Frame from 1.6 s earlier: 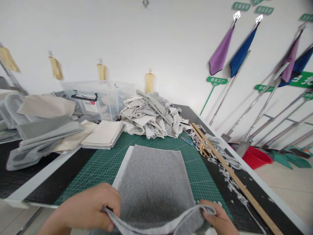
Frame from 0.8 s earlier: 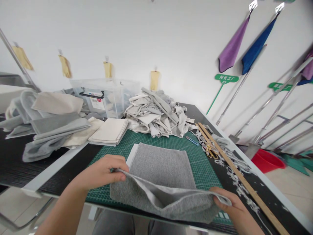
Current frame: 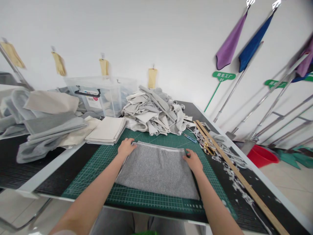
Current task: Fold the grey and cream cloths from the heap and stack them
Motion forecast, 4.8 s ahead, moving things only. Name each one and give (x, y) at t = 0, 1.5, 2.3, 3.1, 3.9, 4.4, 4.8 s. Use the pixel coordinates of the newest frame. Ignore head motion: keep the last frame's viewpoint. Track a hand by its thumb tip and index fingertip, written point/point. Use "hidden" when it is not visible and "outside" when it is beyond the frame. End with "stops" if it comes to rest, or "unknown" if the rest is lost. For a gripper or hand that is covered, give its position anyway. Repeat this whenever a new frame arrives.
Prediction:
grey cloth: (157, 170) (154, 184) (154, 186) (154, 189) (155, 165) (154, 170) (149, 170)
left hand: (136, 146)/(135, 141) (122, 207)/(142, 196) (120, 205)/(141, 196) (131, 200)/(140, 202) (137, 152)/(135, 142) (141, 157)/(143, 149) (131, 178)/(137, 162)
right hand: (185, 156)/(186, 151) (179, 215)/(182, 217) (191, 214)/(172, 199) (180, 218)/(176, 211) (177, 163)/(178, 154) (177, 163)/(176, 157) (174, 161)/(171, 160)

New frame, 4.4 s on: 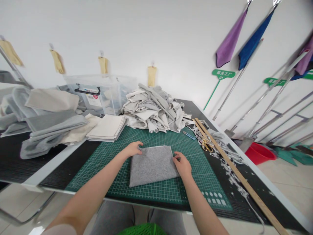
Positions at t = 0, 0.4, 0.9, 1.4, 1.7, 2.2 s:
grey cloth: (154, 165) (149, 164) (150, 161) (149, 162) (150, 161) (127, 146)
left hand: (141, 152)/(143, 145) (131, 172)/(137, 157) (140, 175)/(149, 170) (132, 170)/(146, 162) (135, 167)/(147, 158) (123, 134)/(128, 132)
right hand: (176, 158)/(175, 153) (173, 157)/(170, 156) (173, 148)/(172, 149) stops

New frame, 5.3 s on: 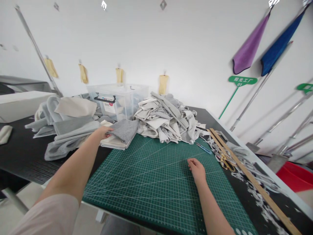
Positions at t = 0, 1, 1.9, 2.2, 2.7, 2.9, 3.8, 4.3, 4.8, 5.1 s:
grey cloth: hidden (127, 133) (131, 138) stops
cream cloth: (157, 123) (157, 123) (157, 123) (160, 123) (164, 112) (165, 109) (165, 177) (162, 176) (169, 178) (152, 184)

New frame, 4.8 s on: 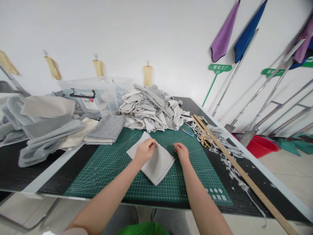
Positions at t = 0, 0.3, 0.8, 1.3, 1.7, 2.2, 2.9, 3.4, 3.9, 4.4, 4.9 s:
cream cloth: (153, 160) (138, 168) (133, 172) (131, 174) (131, 175) (125, 164) (124, 159) (153, 153) (159, 160) (160, 161) (163, 158)
left hand: (154, 146)/(157, 145) (105, 177)/(106, 180) (142, 180)/(141, 175) (149, 184)/(157, 175) (146, 173)/(147, 175) (110, 135)/(109, 135) (108, 116)/(109, 114) (160, 113)/(164, 109) (125, 150)/(133, 146) (117, 194)/(135, 176) (128, 195)/(138, 185)
right hand: (176, 145)/(173, 145) (174, 146)/(171, 146) (172, 148)/(170, 148) (173, 147)/(170, 147) (173, 147)/(170, 148) (172, 147)/(170, 147) (162, 158)/(164, 146) (175, 177)/(186, 165) (193, 189)/(189, 179) (196, 193)/(187, 179) (196, 184)/(193, 183)

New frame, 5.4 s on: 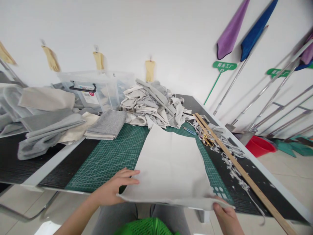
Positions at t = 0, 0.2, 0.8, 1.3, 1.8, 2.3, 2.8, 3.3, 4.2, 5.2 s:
cream cloth: (171, 166) (171, 177) (172, 178) (160, 178) (162, 150) (161, 150) (161, 161) (159, 180) (157, 177) (157, 174)
left hand: (128, 198)/(138, 182) (128, 182)/(141, 173) (147, 166)/(154, 161) (132, 170)/(137, 166) (134, 155)/(134, 158) (135, 153)/(134, 151) (130, 168)/(129, 171) (121, 185)/(136, 176) (129, 172)/(137, 162) (126, 179)/(135, 168)
right hand: (213, 203)/(206, 202) (212, 210)/(208, 208) (204, 184)/(199, 171) (189, 185)/(184, 180) (191, 162)/(189, 167) (188, 160)/(187, 158) (194, 178)/(193, 184) (199, 196)/(188, 186) (194, 180)/(182, 169) (188, 184)/(181, 175)

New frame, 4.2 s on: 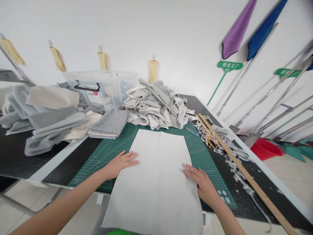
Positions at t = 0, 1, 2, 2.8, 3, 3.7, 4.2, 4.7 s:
cream cloth: (158, 178) (159, 175) (161, 157) (161, 156) (160, 155) stops
left hand: (131, 171)/(139, 162) (128, 178)/(137, 168) (136, 142)/(137, 135) (135, 143)/(137, 144) (137, 145)/(136, 141) (134, 143)/(136, 137) (134, 144)/(135, 140) (135, 143)/(136, 141)
right hand: (196, 182)/(184, 171) (191, 186)/(183, 176) (192, 162)/(191, 154) (195, 159)/(191, 158) (185, 156)/(187, 150) (189, 156)/(189, 150) (189, 156)/(188, 152) (183, 160)/(179, 160)

